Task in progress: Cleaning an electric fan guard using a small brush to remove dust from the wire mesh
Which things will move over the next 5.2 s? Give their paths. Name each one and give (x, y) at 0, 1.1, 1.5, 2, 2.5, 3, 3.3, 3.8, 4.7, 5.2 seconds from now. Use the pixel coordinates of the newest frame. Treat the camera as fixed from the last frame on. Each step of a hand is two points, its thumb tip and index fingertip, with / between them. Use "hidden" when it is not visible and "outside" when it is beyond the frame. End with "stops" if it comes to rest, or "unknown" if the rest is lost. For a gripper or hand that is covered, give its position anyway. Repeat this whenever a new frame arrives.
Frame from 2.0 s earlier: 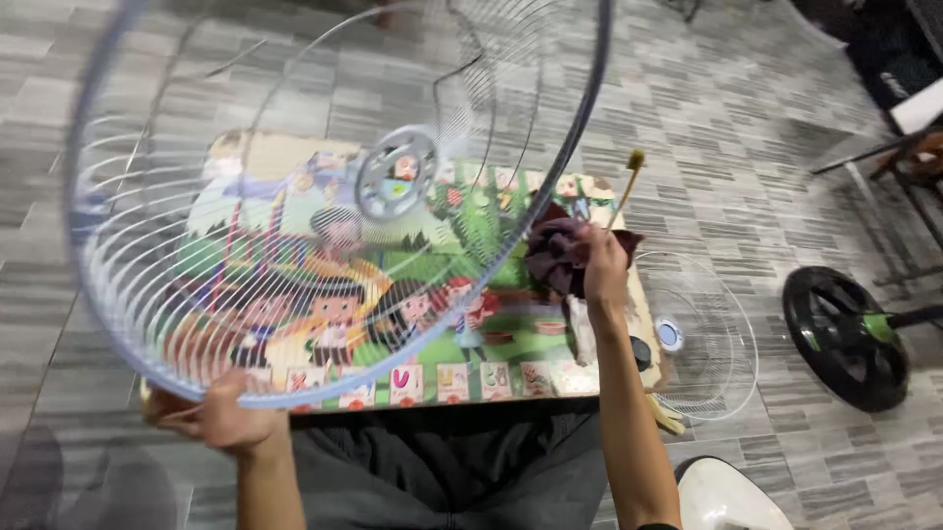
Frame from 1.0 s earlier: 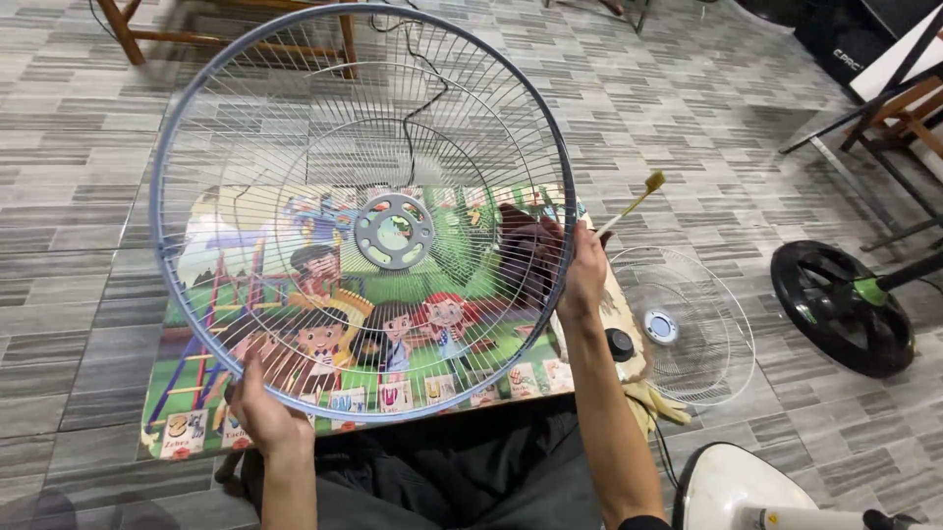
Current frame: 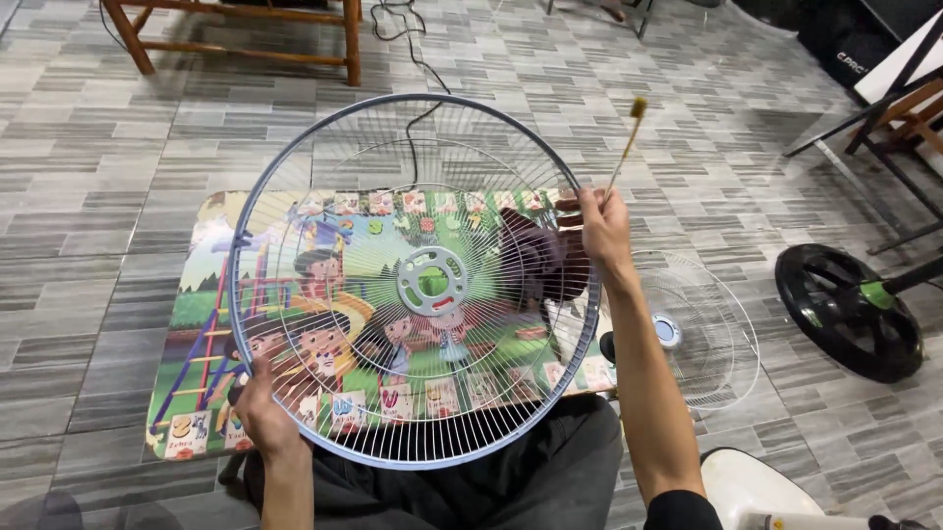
round wire fan guard with grey perforated hub: (430, 280) (562, 385) (551, 401) (548, 419) (528, 429) (527, 432) (531, 439) (516, 427) (545, 436) (497, 432)
blue plastic fan rim ring: (414, 281) (553, 376) (541, 392) (537, 404) (522, 410) (515, 407) (504, 398) (499, 380) (523, 440) (538, 498)
yellow toothbrush: (623, 153) (787, 279) (755, 293) (709, 281) (701, 291) (709, 279) (679, 325) (676, 317) (699, 390) (694, 361)
left hand: (253, 359)/(285, 368) (415, 365)/(419, 352) (440, 365)/(439, 352) (420, 358)/(429, 367) (415, 348)/(422, 362) (402, 340)/(400, 353) (426, 344)/(419, 346) unknown
right hand: (585, 191)/(589, 204) (730, 307)/(743, 324) (703, 316)/(720, 335) (655, 304)/(682, 330) (652, 320)/(677, 339) (653, 318)/(669, 338) (643, 332)/(666, 348) (642, 323)/(668, 341) (659, 373)/(687, 408) (645, 401)/(674, 408)

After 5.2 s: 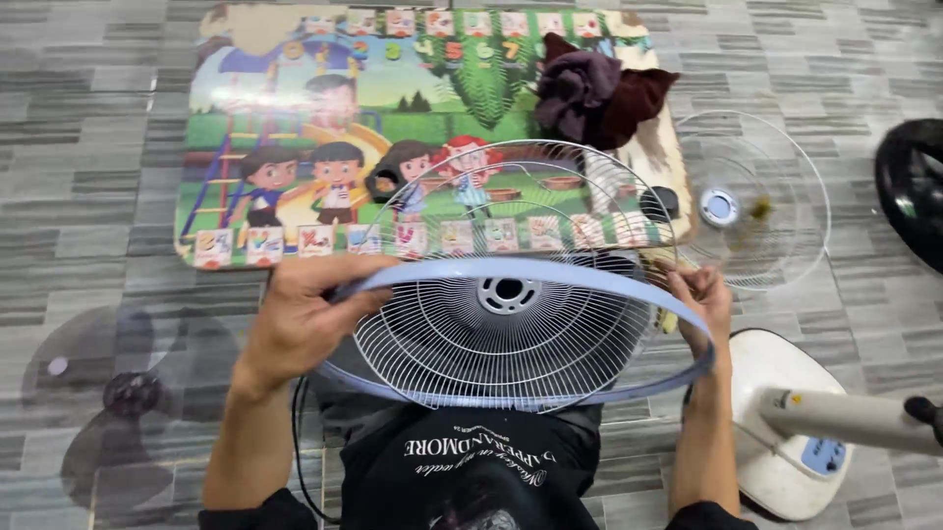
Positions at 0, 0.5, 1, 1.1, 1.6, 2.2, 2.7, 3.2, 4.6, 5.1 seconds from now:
round wire fan guard with grey perforated hub: (507, 290) (427, 229) (337, 69) (340, 61) (379, 42) (389, 71) (380, 72) (328, 4) outside (415, 37)
blue plastic fan rim ring: (516, 331) (397, 329) (54, 191) (17, 169) outside outside (197, 200) (146, 192) stops
yellow toothbrush: (737, 236) (689, 121) outside outside (573, 3) (571, 33) outside outside outside outside
left hand: (385, 292)/(398, 269) (87, 358)/(99, 326) outside outside outside outside (148, 261)/(165, 257) (6, 216)/(24, 206) (200, 108)/(250, 110) (241, 136)/(277, 132)
right hand: (669, 275)/(700, 284) (599, 163)/(628, 179) (520, 33)/(538, 42) (516, 34)/(530, 41) (536, 20)/(546, 29) (536, 40)/(546, 48) (552, 30)/(570, 47) outside/(559, 14) outside/(314, 12) outside

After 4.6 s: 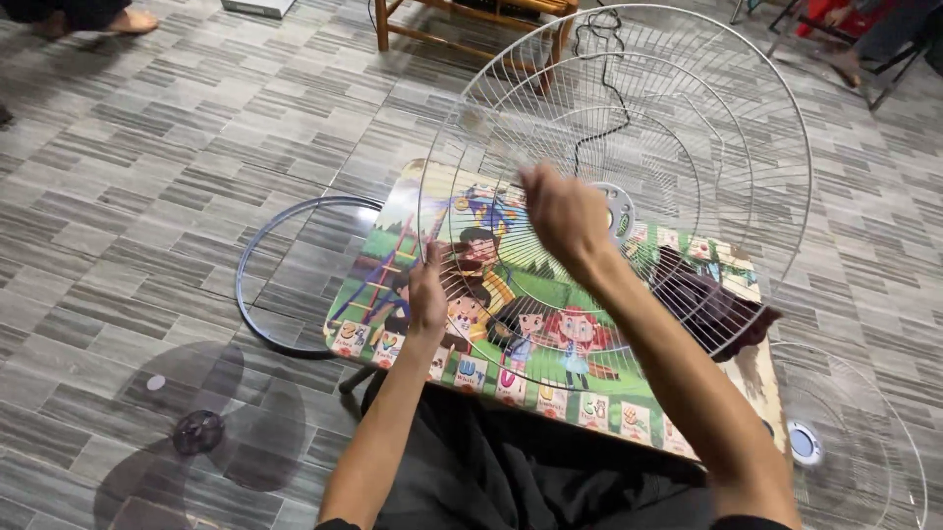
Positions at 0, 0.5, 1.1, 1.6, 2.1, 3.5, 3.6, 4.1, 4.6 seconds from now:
round wire fan guard with grey perforated hub: (607, 211) (599, 231) (604, 231) (536, 179) (481, 135) (572, 177) (566, 182) (594, 176) (571, 179)
yellow toothbrush: (498, 144) (552, 112) (627, 66) (723, 169) (707, 191) (500, 324) (550, 315) (827, 262) (506, 289)
left hand: (436, 247)/(454, 249) (440, 266)/(458, 265) (442, 265)/(457, 278) (396, 246)/(423, 258) (373, 254)/(403, 238) (429, 253)/(442, 251) (425, 250)/(440, 248) (457, 236)/(477, 226) (520, 334)/(503, 306)
right hand: (519, 185)/(537, 203) (571, 136)/(581, 164) (635, 113)/(643, 152) (727, 203)/(722, 239) (724, 230)/(742, 259) (533, 339)/(557, 366) (585, 307)/(599, 332) (731, 254)/(762, 278) (560, 302)/(570, 300)

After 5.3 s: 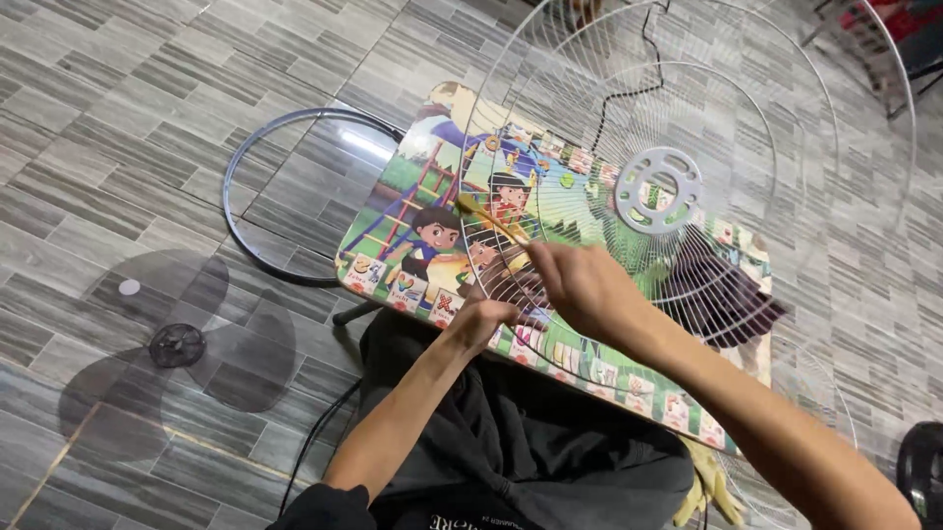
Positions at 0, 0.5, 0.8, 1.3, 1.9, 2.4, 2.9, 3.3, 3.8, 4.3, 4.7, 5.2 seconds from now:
round wire fan guard with grey perforated hub: (657, 190) (642, 173) (631, 163) (648, 176) (588, 125) (548, 101) (524, 101) (530, 112) (516, 140) (541, 182) (599, 233) (579, 200)
yellow toothbrush: (495, 225) (502, 230) (541, 191) (584, 170) (603, 238) (618, 288) (618, 295) (584, 318) (729, 171) (760, 180) (807, 150) (661, 128)
left hand: (519, 326)/(533, 289) (514, 308)/(512, 271) (511, 317)/(510, 269) (528, 341)/(532, 259) (520, 307)/(502, 242) (538, 304)/(511, 245) (516, 308)/(481, 271) (510, 314)/(501, 299) (484, 357)/(464, 295) (472, 372)/(464, 304) (497, 397)/(495, 314) (509, 386)/(501, 345)
right hand: (530, 242)/(549, 283) (528, 259)/(542, 285) (557, 225)/(577, 256) (606, 178)/(626, 205) (640, 334)/(653, 355) (664, 307)/(679, 320) (663, 319)/(668, 319) (628, 341)/(638, 356) (747, 219)/(765, 222) (798, 182)/(855, 213) (845, 176)/(865, 231) (689, 175)/(697, 207)

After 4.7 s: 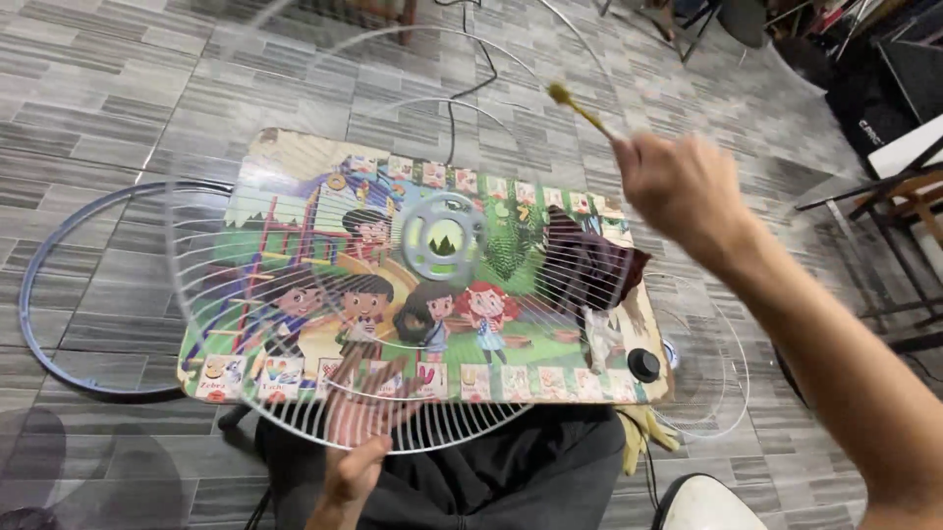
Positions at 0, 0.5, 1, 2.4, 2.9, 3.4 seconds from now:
round wire fan guard with grey perforated hub: (441, 240) (413, 212) (448, 227) (486, 249) (339, 166) (317, 155)
yellow toothbrush: (585, 115) (450, 128) (293, 142) (512, 27) (503, 340) (635, 157)
left hand: (390, 444)/(361, 359) (405, 423)/(383, 385) (424, 435)/(381, 341) (416, 465)/(394, 374) (360, 401)/(344, 402) (335, 396)/(339, 393)
right hand: (620, 131)/(651, 175) (498, 163)/(518, 190) (374, 137)/(397, 143) (589, 12)/(582, 37) (551, 360)/(571, 377) (608, 196)/(608, 214)

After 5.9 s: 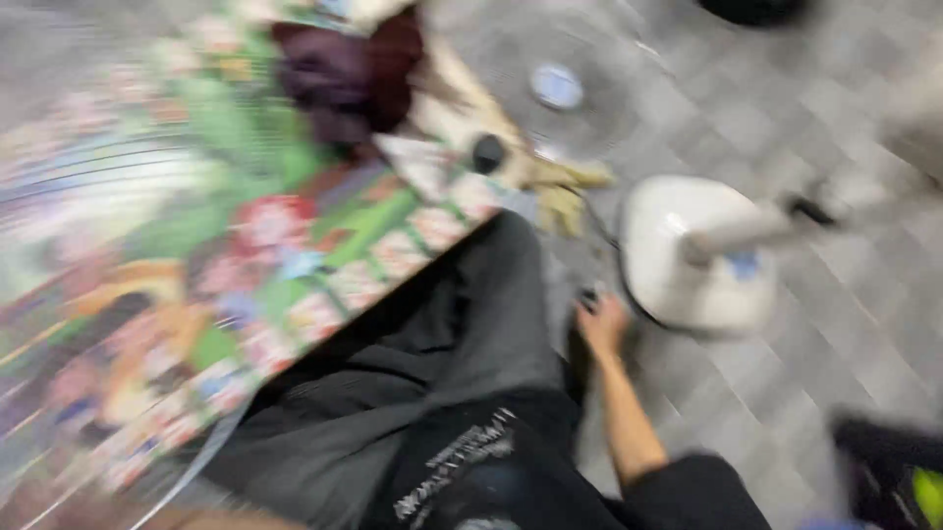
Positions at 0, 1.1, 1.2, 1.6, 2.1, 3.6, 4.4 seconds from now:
round wire fan guard with grey perforated hub: (103, 191) (308, 131) (289, 128) (281, 126) (313, 127) (331, 116) (337, 117)
yellow toothbrush: hidden (565, 130) (559, 112) (459, 96) (316, 74) (243, 110) outside
left hand: outside (98, 331)/(200, 315) (104, 329)/(187, 304) (99, 334)/(176, 322) (103, 321)/(183, 328) (114, 284)/(205, 297) (116, 292)/(194, 310)
right hand: (578, 309)/(594, 306) (543, 144)/(527, 168) (532, 131)/(513, 151) (444, 215)/(461, 230) (370, 120)/(408, 138) (335, 127)/(359, 130) (363, 95)/(394, 102)

